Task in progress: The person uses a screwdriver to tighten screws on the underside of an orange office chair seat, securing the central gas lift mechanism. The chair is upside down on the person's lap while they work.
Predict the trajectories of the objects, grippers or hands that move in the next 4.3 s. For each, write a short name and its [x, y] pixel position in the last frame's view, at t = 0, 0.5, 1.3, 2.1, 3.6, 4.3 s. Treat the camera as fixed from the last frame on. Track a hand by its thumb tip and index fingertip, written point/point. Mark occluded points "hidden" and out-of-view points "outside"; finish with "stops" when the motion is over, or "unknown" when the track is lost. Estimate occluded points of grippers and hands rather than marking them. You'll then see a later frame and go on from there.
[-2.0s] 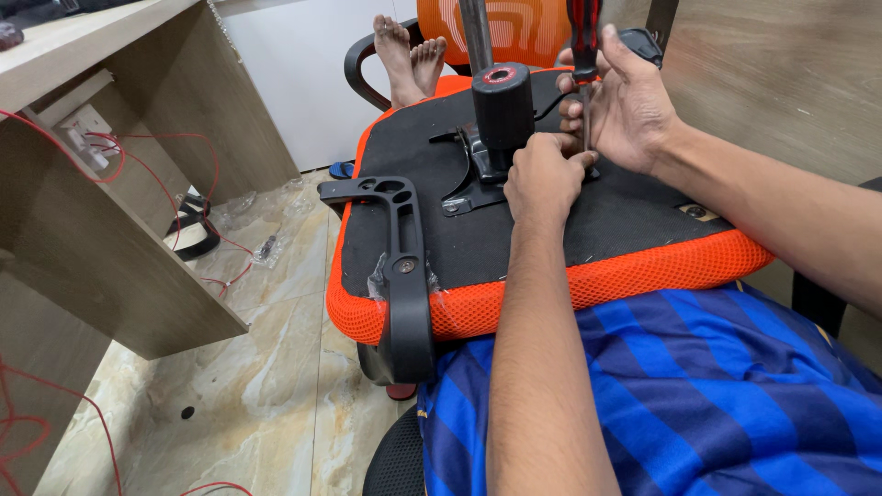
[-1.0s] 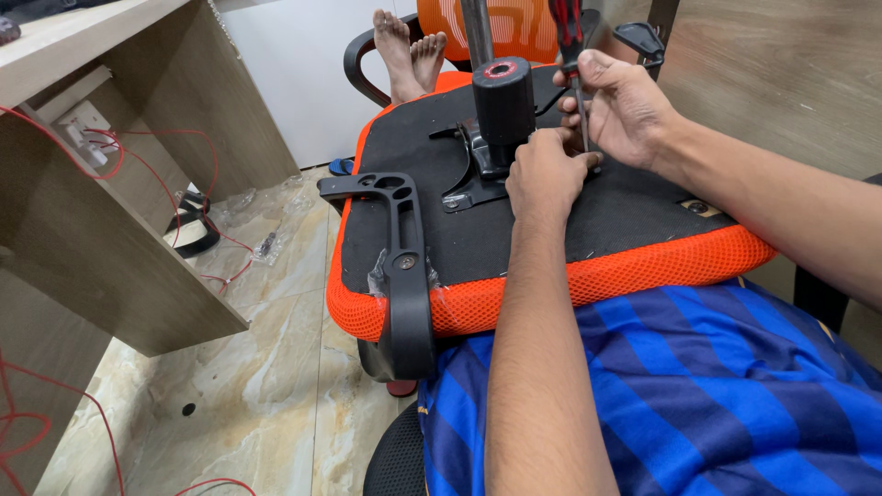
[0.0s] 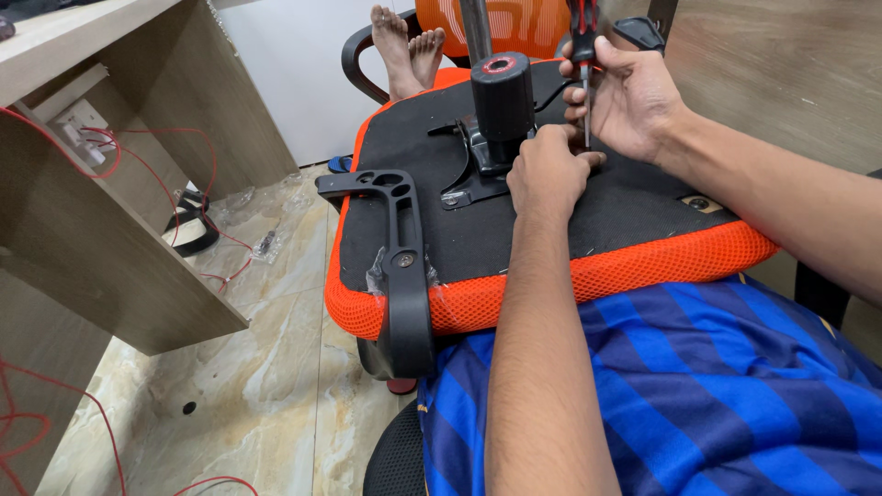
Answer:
right hand: [597, 35]/[570, 52] [595, 39]/[578, 61] [580, 47]/[577, 45] [585, 55]/[583, 43] [588, 51]/[582, 57] [592, 52]/[569, 62]

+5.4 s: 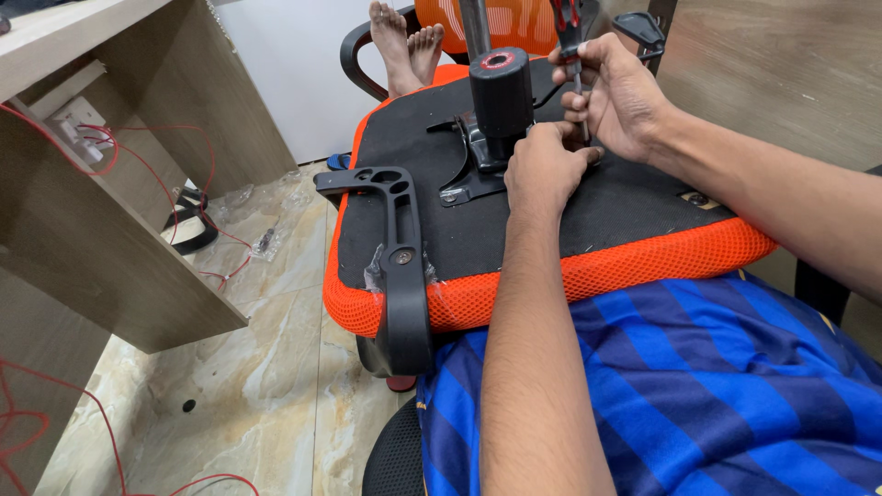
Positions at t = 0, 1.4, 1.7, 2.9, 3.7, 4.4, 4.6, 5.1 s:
red and black screwdriver: [571, 47] [573, 42] [580, 40] [575, 44] [582, 42] [573, 43] [568, 50] [588, 43]
right hand: [583, 52]/[562, 62] [575, 53]/[578, 50] [589, 46]/[578, 49] [592, 44]/[571, 54] [600, 40]/[575, 53] [579, 45]/[576, 53] [581, 47]/[575, 56] [594, 44]/[580, 55]

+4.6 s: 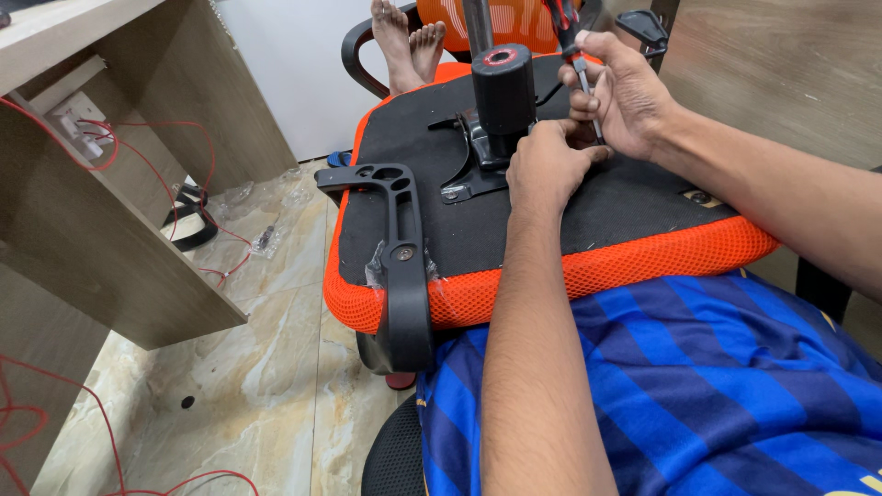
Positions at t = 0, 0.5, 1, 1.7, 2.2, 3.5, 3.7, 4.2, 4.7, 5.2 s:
red and black screwdriver: [571, 47] [591, 40] [616, 37] [590, 42] [583, 48] [577, 63] stops
left hand: [608, 156]/[589, 143] [612, 152]/[594, 150] [597, 133]/[588, 114] [590, 136]/[574, 96] [589, 139]/[576, 106] [582, 141]/[581, 110] [590, 142]/[585, 107] [584, 141]/[583, 108] [581, 126]/[584, 105] [584, 106]/[586, 110]
right hand: [584, 44]/[578, 53] [597, 41]/[582, 52] [619, 21]/[600, 39] [577, 57]/[583, 59] [572, 67]/[580, 70] [566, 80]/[576, 85] [569, 84]/[573, 90] [575, 89]/[576, 97] [572, 86]/[574, 96] [568, 87]/[577, 97]

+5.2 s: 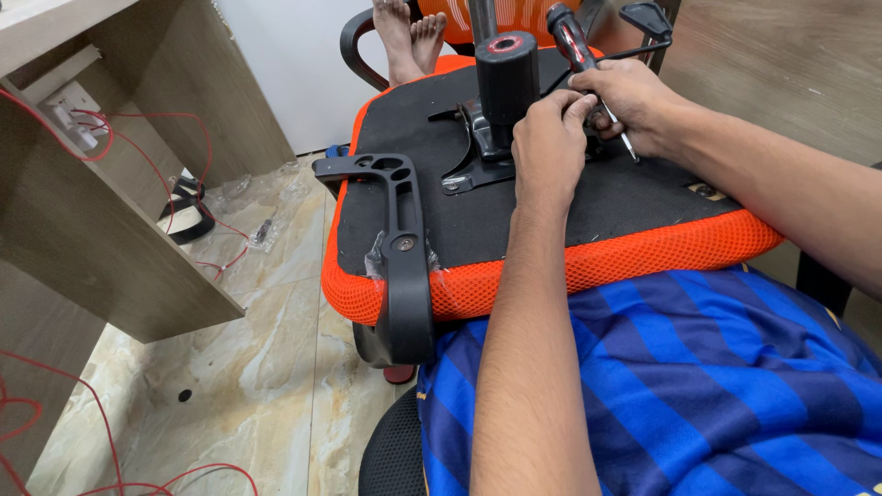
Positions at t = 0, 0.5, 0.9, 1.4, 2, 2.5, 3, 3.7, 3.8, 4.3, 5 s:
red and black screwdriver: [582, 59] [621, 48] [676, 31] [695, 23] [720, 39] [727, 44] [761, 57] [741, 27] [741, 27] [750, 52] [727, 56]
left hand: [588, 100]/[590, 104] [590, 93]/[588, 100] [674, 130]/[657, 122] [585, 89]/[591, 68] [641, 141]/[643, 132] [648, 141]/[660, 144] [712, 171]/[704, 156] [700, 179]/[701, 160] [709, 180]/[704, 161] [720, 178]/[708, 163] [714, 187]/[703, 168]
right hand: [573, 81]/[581, 91] [610, 24]/[603, 47] outside/[664, 21] [693, 1]/[692, 19] [748, 0]/[695, 22] [749, 14]/[714, 29] [826, 14]/[747, 73] outside/[725, 56] [798, 8]/[725, 69] [804, 14]/[740, 48] [763, 30]/[717, 35]

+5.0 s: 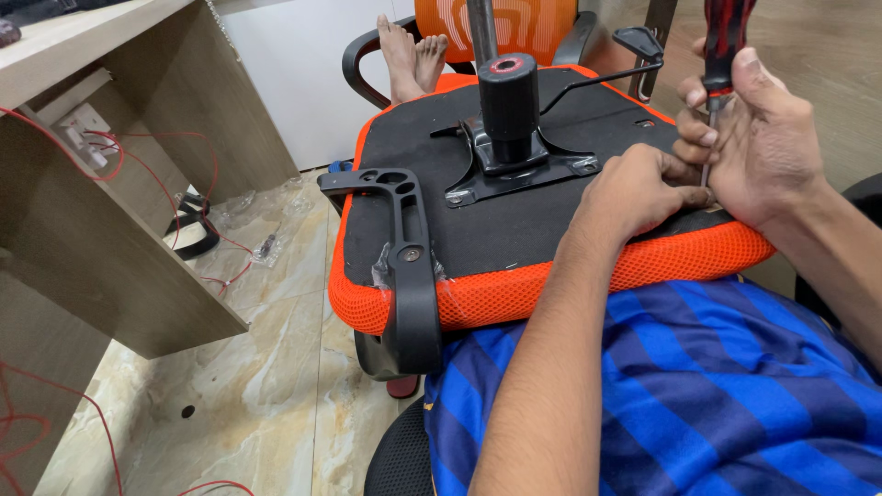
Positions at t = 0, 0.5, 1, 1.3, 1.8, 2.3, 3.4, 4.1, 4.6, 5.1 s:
red and black screwdriver: [718, 77] [725, 75] [724, 75] [726, 78] [725, 76] [713, 78] [731, 79] [709, 74] [720, 69] [734, 64]
right hand: [751, 53]/[707, 58] [764, 46]/[737, 65] [751, 60]/[741, 62] [767, 55]/[720, 67] [762, 62]/[732, 56] [746, 65]/[724, 57] [768, 60]/[724, 81] [741, 72]/[713, 78] [744, 64]/[728, 82] [750, 67]/[724, 80]

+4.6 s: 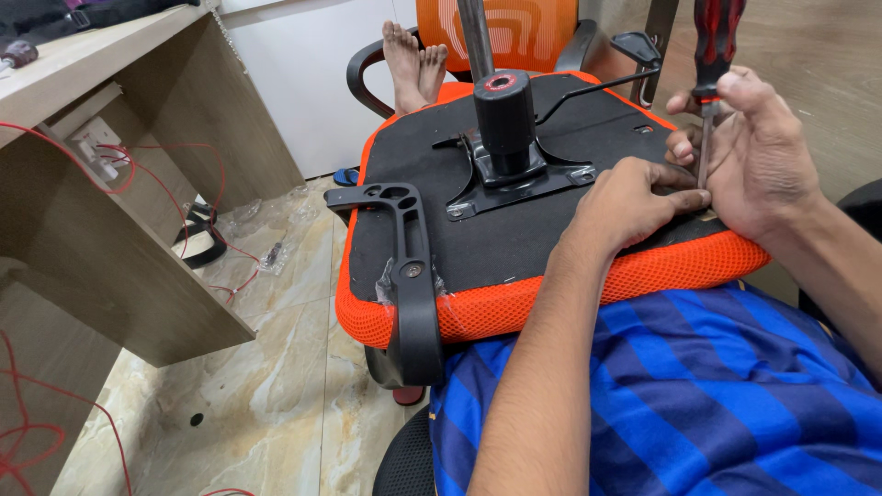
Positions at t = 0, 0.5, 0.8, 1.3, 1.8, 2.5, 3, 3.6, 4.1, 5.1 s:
red and black screwdriver: [708, 83] [723, 77] [711, 82] [709, 76] [709, 81] [709, 82] [692, 87] [695, 87] [686, 87] [717, 83]
right hand: [732, 78]/[717, 94] [738, 80]/[713, 92] [735, 86]/[688, 82] [729, 97]/[715, 78] [721, 85]/[711, 85] [728, 87]/[706, 93] [712, 96]/[696, 88] [723, 96]/[691, 95] [712, 101]/[680, 102] [740, 104]/[717, 87]

